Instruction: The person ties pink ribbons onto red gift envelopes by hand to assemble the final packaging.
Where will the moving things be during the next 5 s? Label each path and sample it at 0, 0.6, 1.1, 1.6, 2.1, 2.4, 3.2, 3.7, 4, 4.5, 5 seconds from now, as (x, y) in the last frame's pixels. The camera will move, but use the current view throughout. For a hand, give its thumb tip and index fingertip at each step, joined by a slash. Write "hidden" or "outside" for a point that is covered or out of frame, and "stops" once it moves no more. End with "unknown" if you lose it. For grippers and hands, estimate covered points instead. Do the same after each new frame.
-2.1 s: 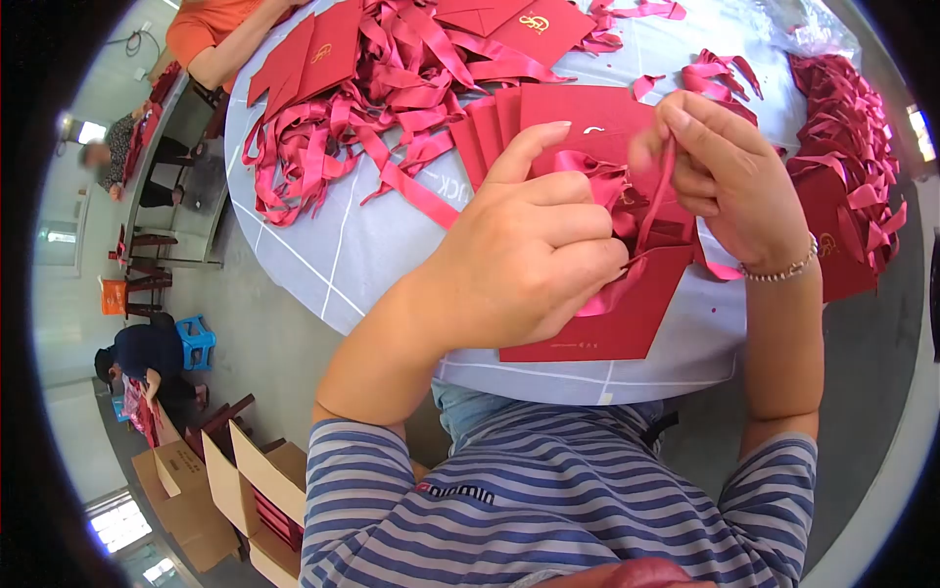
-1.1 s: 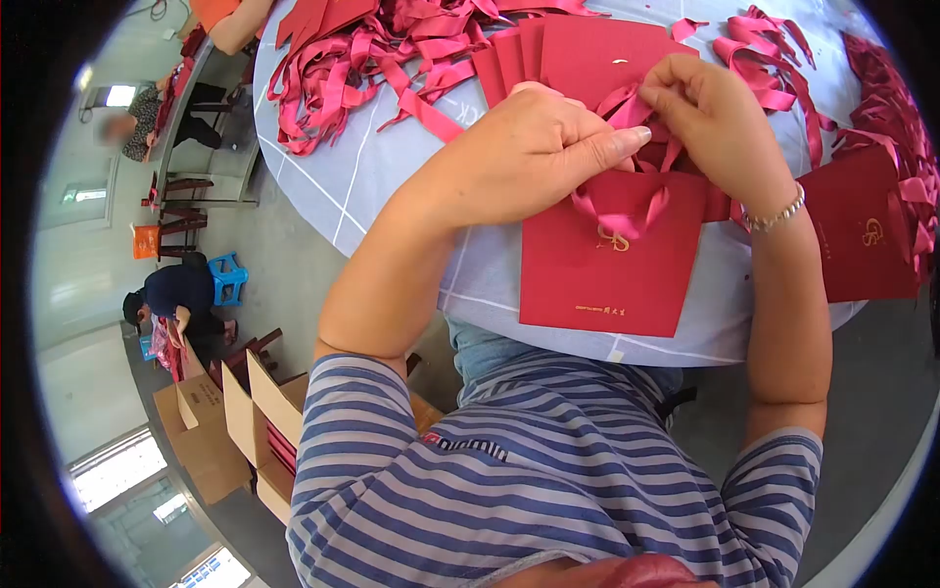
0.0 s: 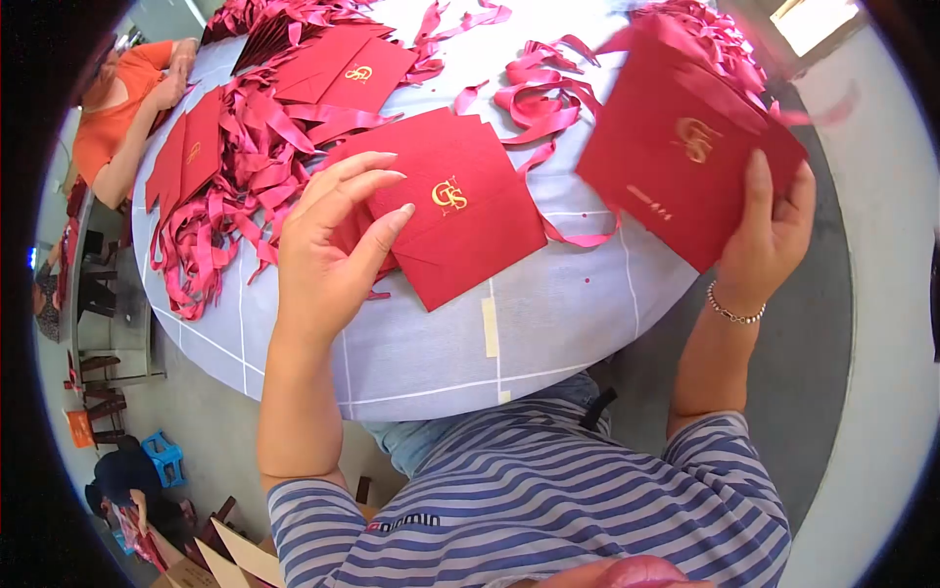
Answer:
red gift bag with gold logo: (687, 151) (676, 187) stops
red gift bag with gold logo: (452, 203) (452, 203) (448, 208) (444, 211) (460, 244) (457, 251) (446, 235) (437, 240) (434, 243) (431, 262) (452, 256)
pink satin ribbon: (552, 232) (552, 232) (552, 232) (545, 219) (537, 282) (516, 275) (463, 259) (466, 272) (371, 212) (367, 216) (389, 221)
left hand: (402, 219)/(392, 177) (424, 225)/(383, 154) (406, 218)/(377, 167) (403, 226)/(383, 182) (410, 230)/(394, 203) (406, 236)/(392, 210) (393, 220)/(393, 180) (391, 222)/(390, 182) (390, 224)/(387, 186) (399, 223)/(399, 189) (406, 223)/(410, 190)
right hand: (748, 154)/(770, 131) (726, 205)/(796, 212) (563, 190)/(561, 166) (551, 153)/(548, 145) (445, 168)/(443, 152) (437, 216)/(421, 192) (432, 160)/(439, 155) (424, 202)/(420, 194) (416, 199)/(416, 194) (416, 215)/(413, 210) (429, 206)/(431, 193)

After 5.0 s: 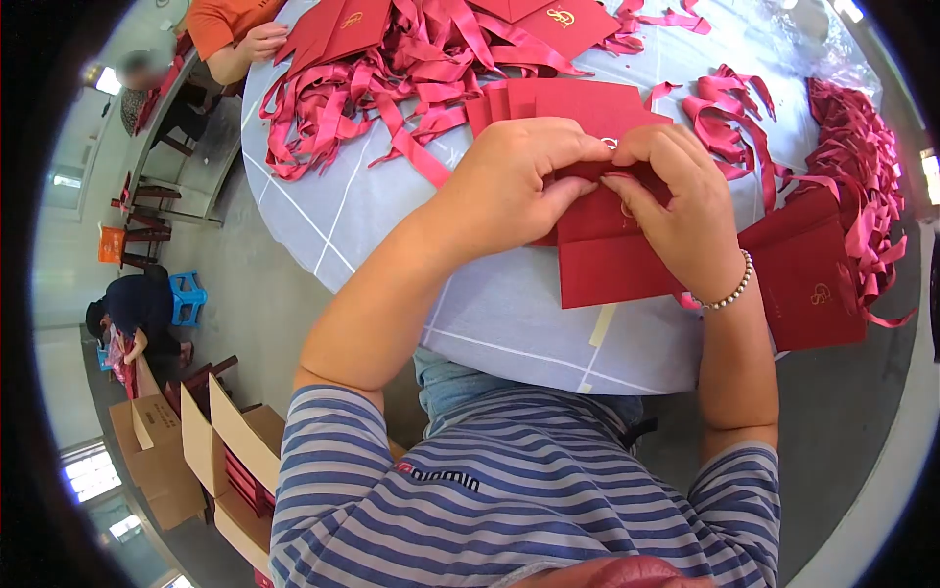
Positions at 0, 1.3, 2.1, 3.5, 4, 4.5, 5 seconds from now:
red gift bag with gold logo: (617, 235) (553, 213) (516, 249) (536, 249) (536, 252) (539, 258) (553, 260)
pink satin ribbon: (617, 175) (552, 220) (629, 186) (572, 238) (572, 240) (564, 232) (591, 244)
left hand: (587, 182)/(611, 153) (542, 135)/(518, 120) (552, 190)/(541, 161) (551, 183)/(544, 160) (550, 183)/(547, 164) (554, 181)/(557, 161) (569, 195)/(573, 170)
right hand: (619, 177)/(631, 166) (661, 207)/(675, 196) (697, 183)/(706, 159) (595, 187)/(595, 177) (588, 185)/(591, 176) (589, 185)/(592, 186) (609, 192)/(619, 167)

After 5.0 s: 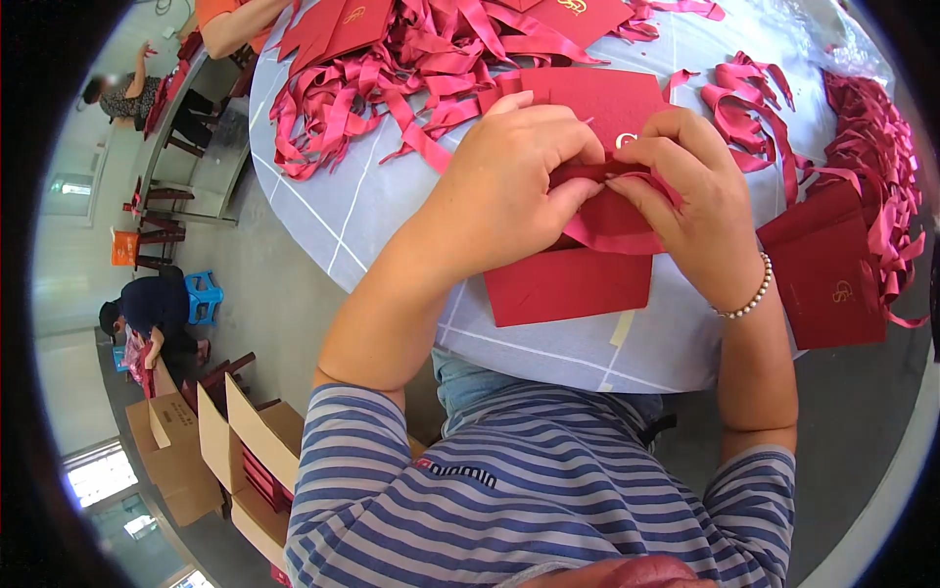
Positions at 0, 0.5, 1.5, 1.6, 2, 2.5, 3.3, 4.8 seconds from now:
red gift bag with gold logo: (570, 257) (567, 289) (585, 298) (586, 309) (592, 315) (565, 316) (566, 288) (546, 269)
pink satin ribbon: (609, 240) (611, 271) (636, 316) (621, 323) (609, 304) (651, 234) (599, 237) (591, 193)
left hand: (586, 188)/(589, 162) (596, 221)/(592, 206) (606, 246)/(608, 219) (609, 268)/(611, 241) (608, 286)/(614, 256) (579, 304)/(628, 243) (570, 247)/(591, 216) (572, 203)/(590, 174)
right hand: (627, 185)/(637, 158) (624, 238)/(647, 215) (630, 196)/(632, 222) (641, 169)/(636, 196) (627, 182)/(617, 202) (646, 143)/(652, 158) (649, 247)/(636, 226) (620, 227)/(631, 221)

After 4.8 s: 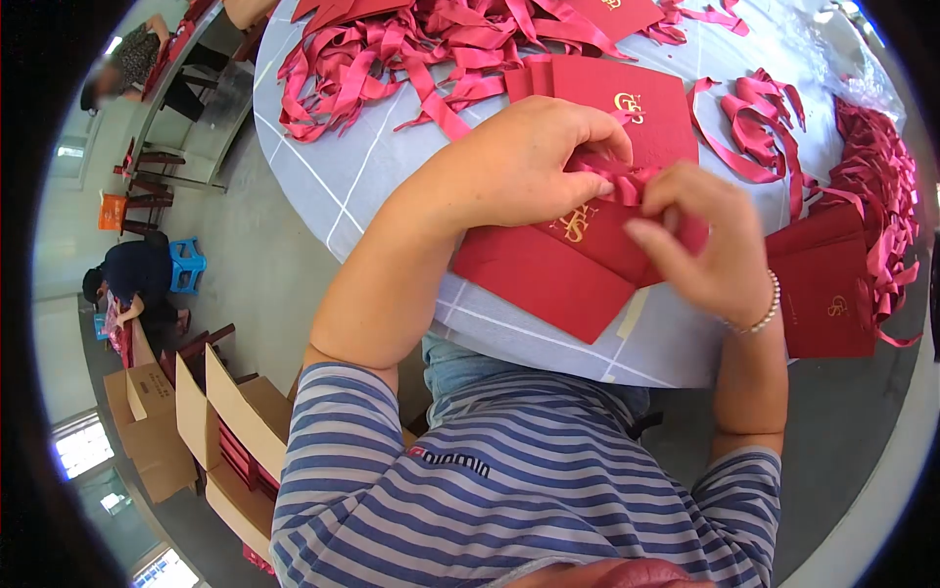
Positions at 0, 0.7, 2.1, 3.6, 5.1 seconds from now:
red gift bag with gold logo: (566, 253) (592, 281) (678, 269) (643, 240) (641, 231)
pink satin ribbon: (620, 182) (646, 227) (697, 166) (656, 134) (655, 125)
pink satin ribbon: (720, 153) (720, 153) (718, 130) (667, 155) (721, 152)
left hand: (598, 190)/(619, 164) (619, 245)/(640, 225) (645, 211)/(642, 180) (620, 170)/(618, 154) (618, 168)/(621, 154)
right hand: (645, 219)/(657, 215) (688, 205)/(671, 173) (717, 161)/(731, 158) (667, 166)/(672, 154) (656, 175)/(668, 173)

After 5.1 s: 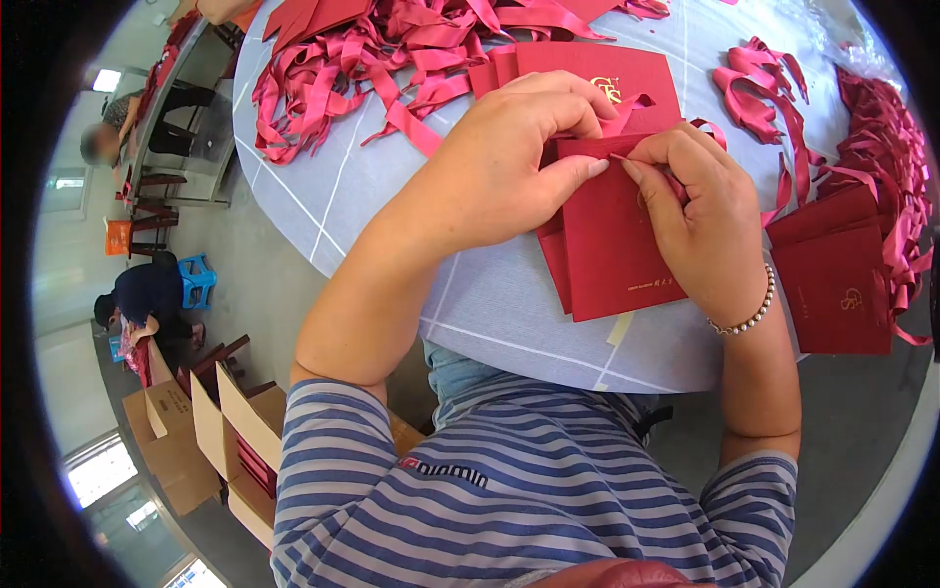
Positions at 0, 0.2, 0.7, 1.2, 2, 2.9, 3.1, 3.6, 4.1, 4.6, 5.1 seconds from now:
red gift bag with gold logo: (620, 232) (613, 237) (617, 247) (634, 231) (673, 286) (597, 261) (592, 265) (575, 196) (579, 196) (583, 215) (578, 212)
pink satin ribbon: (629, 110) (625, 116) (632, 117) (641, 114) (662, 155) (663, 142) (670, 157) (614, 70) (616, 71) (619, 88) (615, 87)
pink satin ribbon: (708, 135) (711, 135) (711, 142) (635, 163) (683, 236) (599, 228) (580, 223) (641, 150) (669, 114) (632, 201) (627, 195)
left hand: (590, 163)/(592, 148) (593, 164)/(593, 151) (591, 166)/(596, 151) (594, 174)/(613, 152) (619, 228)/(635, 206) (616, 172)/(624, 145) (620, 180)/(621, 164) (556, 114)/(553, 107) (576, 118)/(563, 109) (583, 165)/(573, 126) (581, 158)/(566, 123)
right hand: (634, 168)/(648, 164) (634, 169)/(645, 172) (638, 175)/(647, 176) (651, 176)/(665, 159) (683, 123)/(688, 128) (612, 240)/(612, 227) (608, 244)/(612, 230) (728, 159)/(738, 153) (787, 118)/(778, 85) (759, 108)/(753, 87) (697, 231)/(703, 215)

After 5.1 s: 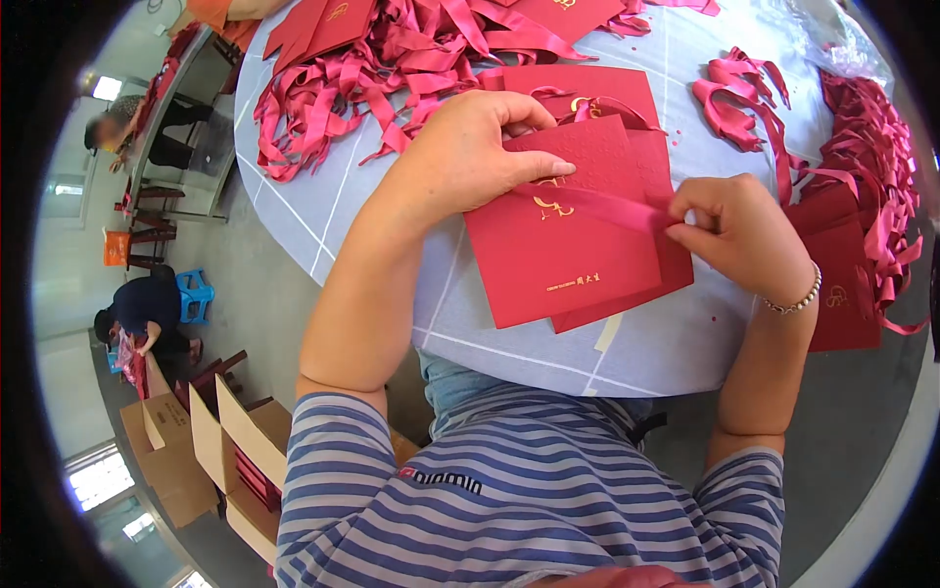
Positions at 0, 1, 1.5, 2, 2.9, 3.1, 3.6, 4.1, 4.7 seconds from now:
red gift bag with gold logo: (562, 225) (564, 233) (562, 236) (563, 243) (565, 250) (564, 256) (563, 256) (560, 259) (592, 244)
pink satin ribbon: (595, 106) (601, 113) (598, 116) (602, 115) (607, 110) (605, 118) (621, 118) (626, 139) (636, 127)
pink satin ribbon: (609, 207) (641, 183) (612, 255) (612, 252) (586, 254) (594, 278) (593, 273) (593, 269) (613, 263)
left hand: (564, 175)/(551, 142) (562, 181)/(553, 152) (570, 177)/(556, 154) (568, 178)/(554, 150) (579, 175)/(567, 159) (574, 178)/(562, 163) (575, 181)/(568, 165) (579, 186)/(569, 167) (601, 171)/(599, 151)
right hand: (677, 239)/(683, 223) (733, 115)/(728, 81) (652, 151)/(654, 114) (616, 171)/(617, 157) (613, 162)/(614, 156) (616, 170)/(620, 170) (610, 171)/(614, 171) (615, 192)/(610, 183) (638, 177)/(632, 169)

